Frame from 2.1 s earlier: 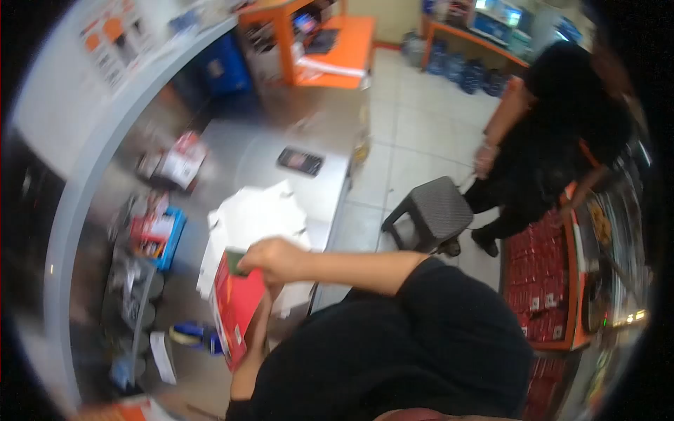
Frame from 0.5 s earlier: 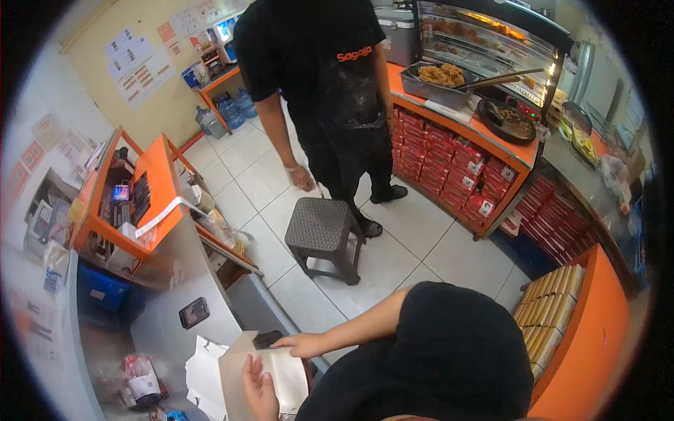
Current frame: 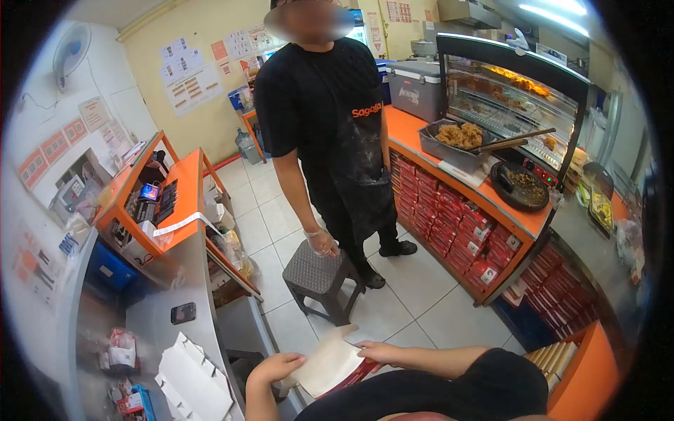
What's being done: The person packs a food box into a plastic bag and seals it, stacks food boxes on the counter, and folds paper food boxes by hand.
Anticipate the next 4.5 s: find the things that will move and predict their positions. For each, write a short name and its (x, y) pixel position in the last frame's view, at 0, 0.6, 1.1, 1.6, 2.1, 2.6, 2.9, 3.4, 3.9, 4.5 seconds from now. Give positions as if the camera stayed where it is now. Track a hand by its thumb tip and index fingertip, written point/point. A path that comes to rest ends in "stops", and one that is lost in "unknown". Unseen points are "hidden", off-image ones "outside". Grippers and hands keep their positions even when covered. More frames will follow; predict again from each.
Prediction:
red paper food box: (335, 365) (404, 373) (420, 383) (417, 379) (419, 380) (415, 366) (423, 357) (419, 347) (417, 363) (418, 339)
left hand: (305, 364)/(299, 354) (395, 385)/(398, 356) (400, 378)/(401, 375) (394, 372)/(395, 367) (386, 374)/(398, 368) (392, 382)/(369, 349) (423, 374)/(393, 333) (418, 380)/(412, 340) (411, 383)/(392, 341) (428, 383)/(416, 349)
right hand: (358, 356)/(352, 349) (435, 327)/(438, 328) (434, 372)/(418, 370) (428, 360)/(420, 360) (442, 356)/(428, 363) (442, 364)/(430, 357) (445, 362)/(432, 341) (454, 333)/(440, 336) (423, 363)/(409, 345) (449, 374)/(439, 329)

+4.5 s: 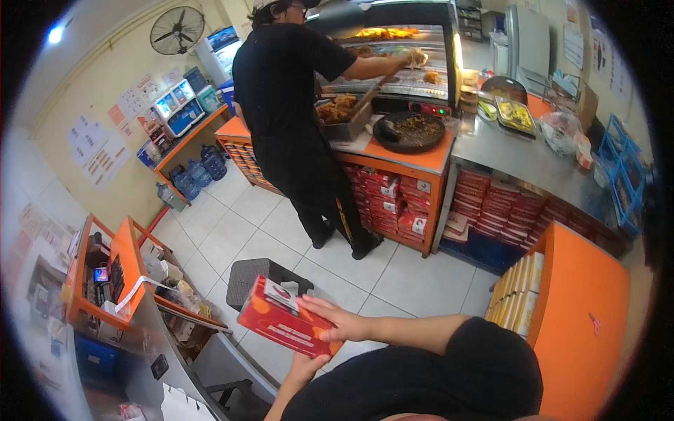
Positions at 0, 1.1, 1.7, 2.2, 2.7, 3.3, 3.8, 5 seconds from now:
red paper food box: (289, 318) (301, 320) (260, 344) (313, 269) (336, 227) (279, 419) outside outside
left hand: (323, 356)/(309, 327) (289, 338)/(321, 323) (282, 362)/(262, 349) (328, 275)/(326, 276) (348, 221)/(345, 227) (296, 406)/outside outside outside
right hand: (323, 344)/(300, 304) (329, 327)/(322, 296) (277, 338)/(260, 320) (339, 227)/(329, 220) (422, 124)/(424, 126) (273, 414)/(248, 418) outside outside

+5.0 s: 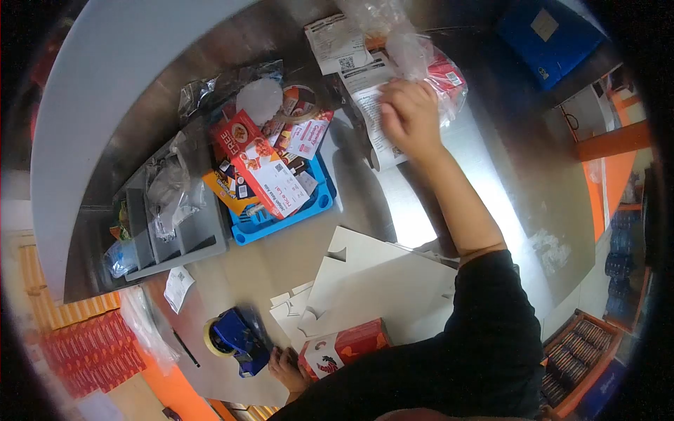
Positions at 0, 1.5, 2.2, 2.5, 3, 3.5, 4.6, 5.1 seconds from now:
red paper food box: (343, 349) (343, 349) (343, 349) (343, 349) (344, 359) (278, 391) (557, 277) (562, 242)
red paper food box: (379, 289) (379, 289) (379, 289) (379, 289) (379, 289) (379, 289) (346, 314) (334, 316)
left hand: (299, 360)/(284, 350) (214, 382)/(204, 375) (212, 381)/(203, 375) (215, 382)/(205, 376) (258, 415)/(253, 410) (262, 413)/(259, 399) (365, 395)/(358, 377) (403, 350)/(393, 344)

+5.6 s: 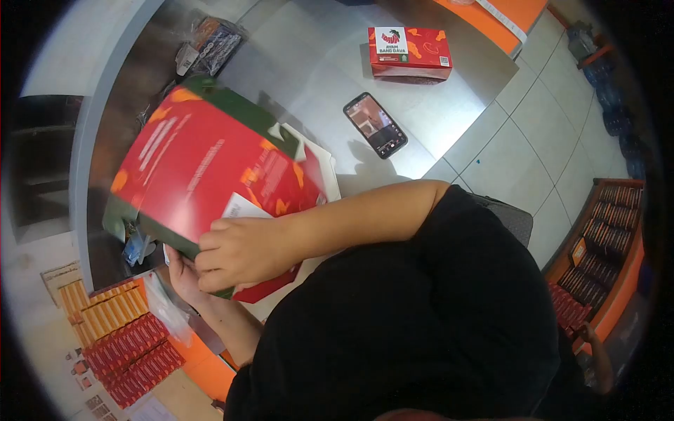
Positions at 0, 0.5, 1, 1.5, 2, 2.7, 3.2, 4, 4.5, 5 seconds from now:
red paper food box: (211, 179) (211, 280) (283, 264) (360, 355) (402, 417) outside outside (363, 383) (316, 337) (318, 272)
left hand: (171, 245)/(175, 224) (197, 278)/(206, 267) (311, 326)/(305, 316) outside/(372, 415) outside outside outside outside/(370, 407) (326, 383)/(334, 375) (346, 333)/(355, 314)
right hand: (236, 286)/(218, 281) (200, 297)/(189, 281) (292, 383)/(299, 386) outside outside outside outside outside (331, 400)/(331, 403) (349, 343)/(354, 332)

